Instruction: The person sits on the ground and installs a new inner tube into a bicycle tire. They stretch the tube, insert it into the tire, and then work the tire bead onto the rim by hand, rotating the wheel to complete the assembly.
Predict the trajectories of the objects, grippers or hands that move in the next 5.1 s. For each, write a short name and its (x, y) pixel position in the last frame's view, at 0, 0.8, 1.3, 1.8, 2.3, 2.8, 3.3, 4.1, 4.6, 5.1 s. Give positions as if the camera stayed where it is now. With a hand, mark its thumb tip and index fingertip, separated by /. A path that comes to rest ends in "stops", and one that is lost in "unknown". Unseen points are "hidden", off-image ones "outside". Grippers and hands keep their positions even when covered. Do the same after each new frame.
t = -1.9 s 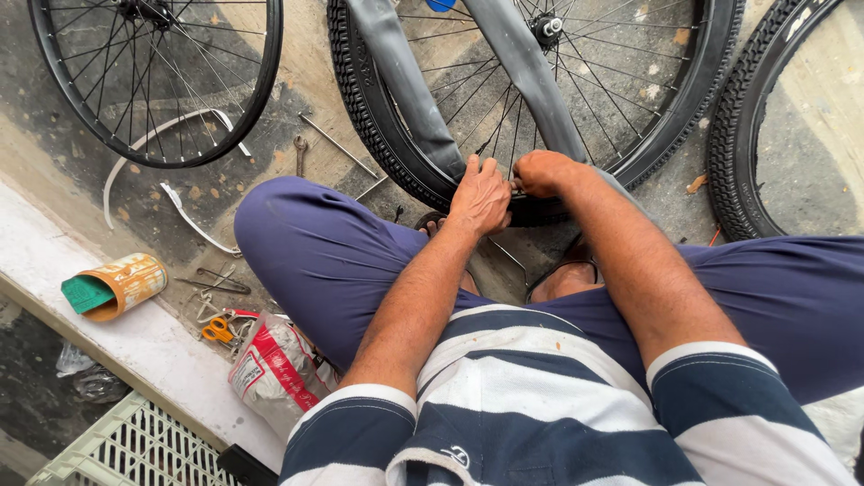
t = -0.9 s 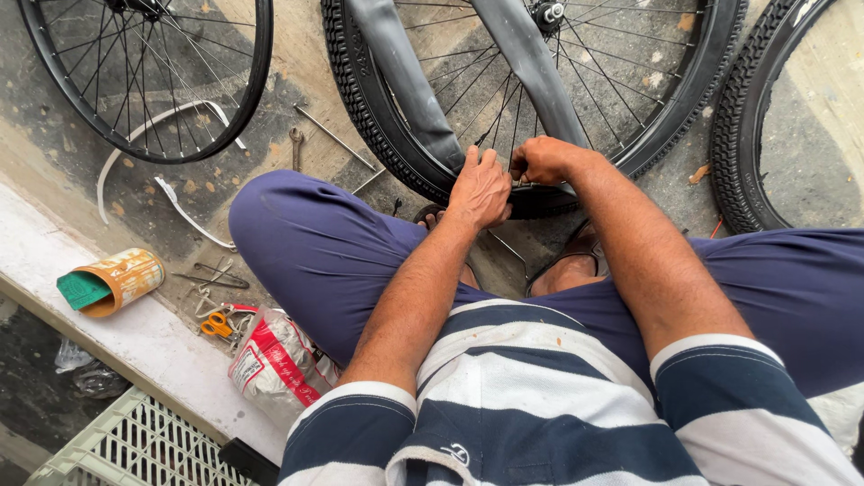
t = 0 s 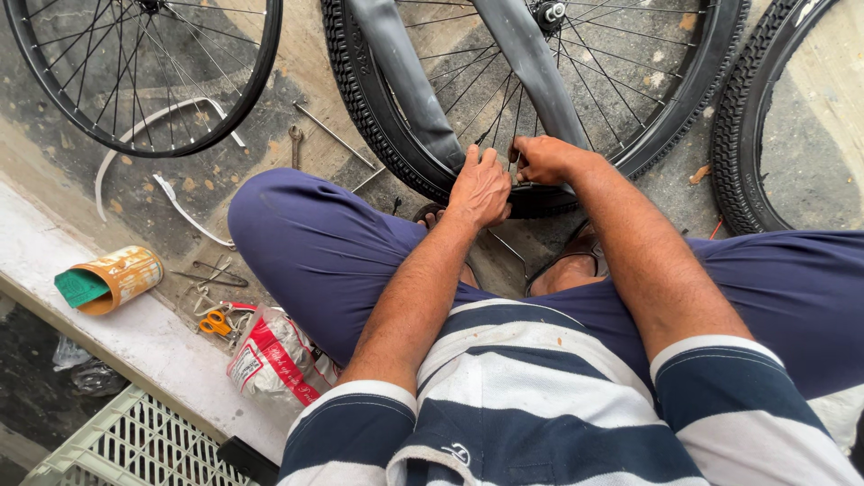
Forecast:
small metal wrench: (514, 169) (509, 172) (562, 205) (617, 238) (673, 272) (694, 295) hidden hidden hidden hidden
left hand: (505, 204)/(493, 183) (502, 209)/(492, 186) (514, 164)/(490, 149) (502, 177)/(487, 151) (475, 185)/(470, 164) (487, 186)/(469, 162) (489, 181)/(473, 160) (486, 175)/(473, 157) (485, 176)/(474, 151) (491, 153)/(490, 141)
right hand: (516, 178)/(514, 158) (513, 175)/(509, 157) (553, 146)/(550, 113) outside (684, 280)/(695, 272) (659, 246)/(663, 243) (725, 238)/(717, 239) (709, 195)/(714, 199) (833, 174)/(831, 172) outside

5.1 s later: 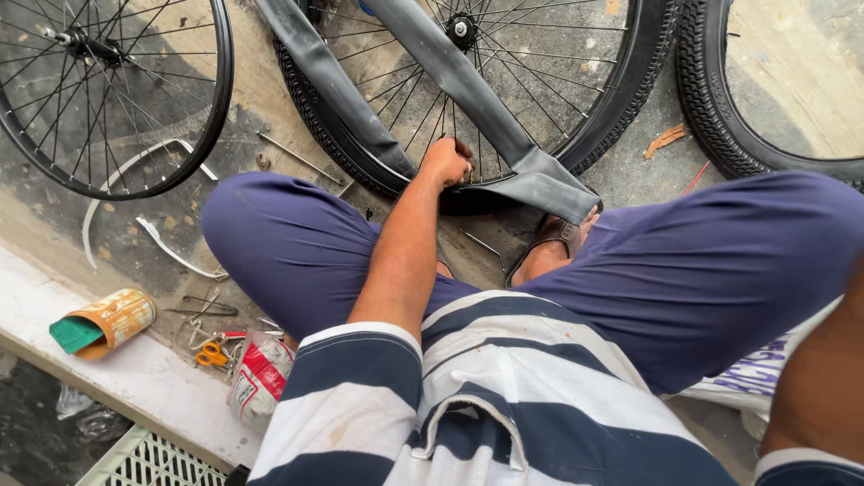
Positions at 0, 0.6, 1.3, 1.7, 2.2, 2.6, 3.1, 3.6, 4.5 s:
left hand: (469, 166)/(467, 156) (461, 165)/(463, 157) (469, 174)/(467, 165) (475, 177)/(476, 160) (474, 188)/(467, 169) (481, 191)/(481, 170) (485, 198)/(481, 176) (490, 190)/(482, 168) (495, 189)/(486, 167)
right hand: (852, 63)/(851, 40) (466, 176)/(463, 168) (481, 144)/(491, 141) (525, 133)/(531, 122) (514, 129)/(520, 128) (521, 144)/(529, 138) (527, 142)/(535, 145) (539, 139)/(531, 128) (540, 142)/(536, 137)

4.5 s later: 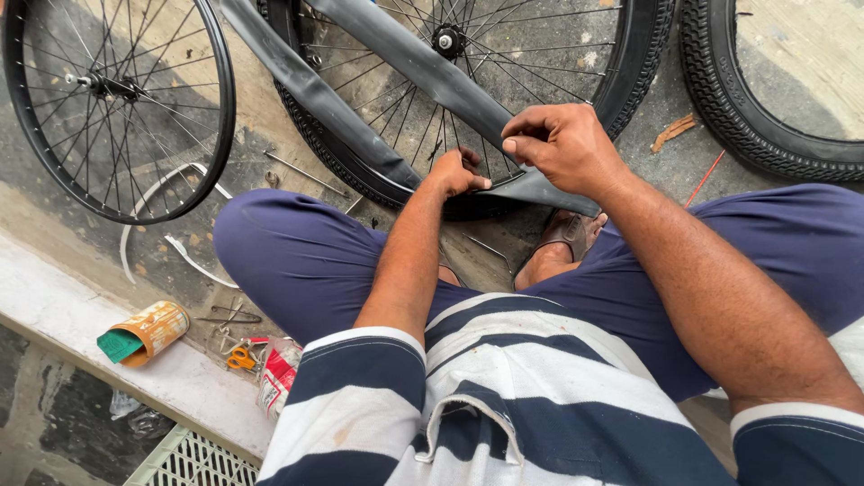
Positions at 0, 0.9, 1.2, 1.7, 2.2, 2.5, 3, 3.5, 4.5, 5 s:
spoked bicycle wheel with black tire: (448, 42) (448, 42) (448, 42) (448, 42) (448, 42) (448, 42) (448, 42) (448, 42) (448, 42) (447, 21)
grey rubber inner tube: (421, 65) (421, 65) (421, 65) (421, 65) (421, 65) (421, 65) (421, 65) (405, 63) (489, 124) (527, 129)
left hand: (485, 185)/(476, 163) (393, 112)/(373, 97) (396, 106)/(379, 94) (392, 105)/(378, 96) (387, 109)/(371, 99) (384, 109)/(369, 100) (328, 106)/(290, 110) (324, 134)/(324, 176) (427, 179)/(426, 171) (429, 175)/(425, 166)
right hand: (509, 143)/(506, 137) (484, 175)/(479, 170) (486, 171)/(486, 169) (480, 175)/(496, 165) (494, 173)/(501, 165) (493, 172)/(503, 161) (496, 163)/(500, 158) (497, 85)/(508, 71) (520, 116)/(538, 97) (493, 159)/(484, 132)

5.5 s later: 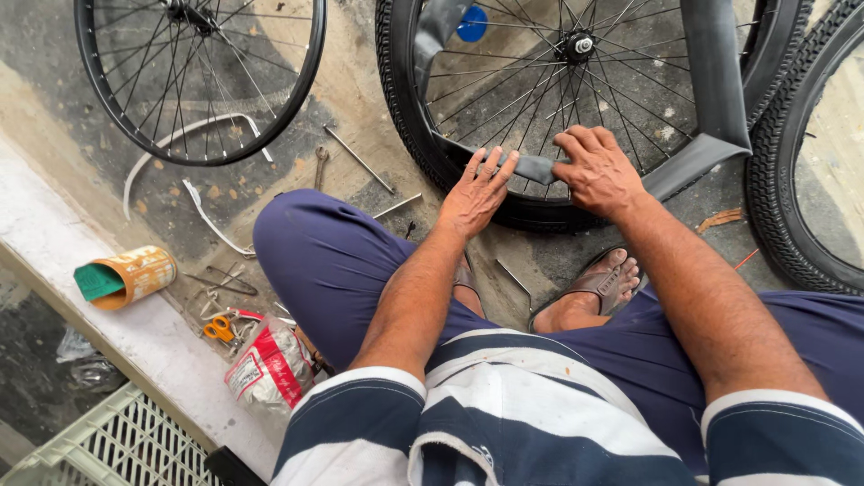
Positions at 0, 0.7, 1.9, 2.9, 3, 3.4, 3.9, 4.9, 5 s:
spoked bicycle wheel with black tire: (576, 47) (579, 39) (581, 53) (590, 41) (593, 45) (585, 52) (586, 50) (604, 42) (590, 48)
grey rubber inner tube: (607, 178) (654, 184) (714, 153) outside outside outside outside (536, 152) (523, 156)
left hand: (495, 194)/(501, 179) (504, 190)/(500, 196) (504, 202)/(510, 190) (497, 186)/(499, 187) (496, 176)/(498, 177) (497, 213)/(510, 190) (506, 194)/(504, 196) (520, 213)/(530, 174) (515, 225)/(529, 181)
right hand: (568, 180)/(556, 169) (522, 236)/(523, 210) (563, 188)/(553, 173) (537, 231)/(532, 196) (536, 224)/(529, 189) (569, 194)/(560, 188) (547, 235)/(548, 211) (616, 223)/(619, 201) (614, 222)/(621, 201)

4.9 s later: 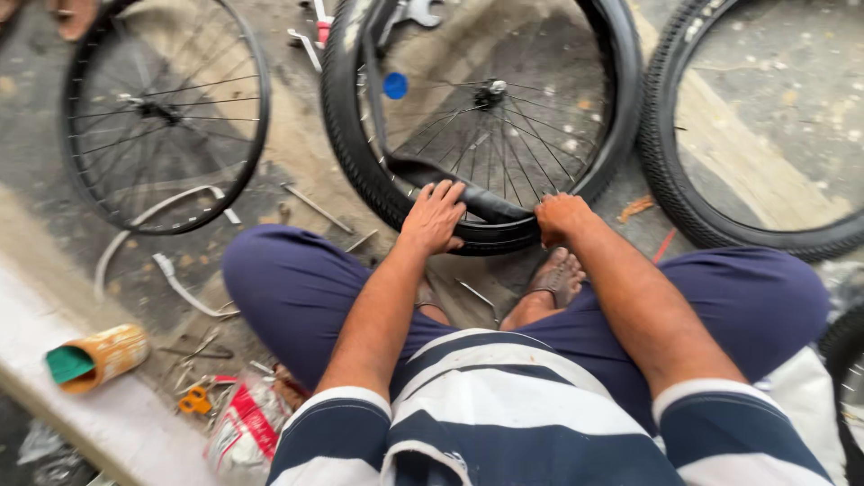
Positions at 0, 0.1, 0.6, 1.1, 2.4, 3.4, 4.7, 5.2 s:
spoked bicycle wheel with black tire: (489, 94) (480, 101) (463, 113) (469, 106) (459, 108) (459, 102) (463, 100) (462, 92)
grey rubber inner tube: (459, 190) (450, 197) (457, 209) (460, 216) (428, 218) (432, 208) (363, 150) (373, 141)
left hand: (460, 246)/(459, 210) (458, 258)/(460, 217) (465, 265)/(476, 219) (470, 248)/(468, 232) (420, 189)/(425, 182) (417, 211)/(414, 214) (468, 251)/(473, 237) (399, 240)/(404, 211)
right hand: (548, 238)/(545, 218) (546, 237)/(547, 218) (584, 183)/(581, 179) (587, 185)/(578, 175) (549, 217)/(551, 210) (538, 190)/(528, 179) (541, 231)/(539, 217) (553, 174)/(559, 173)

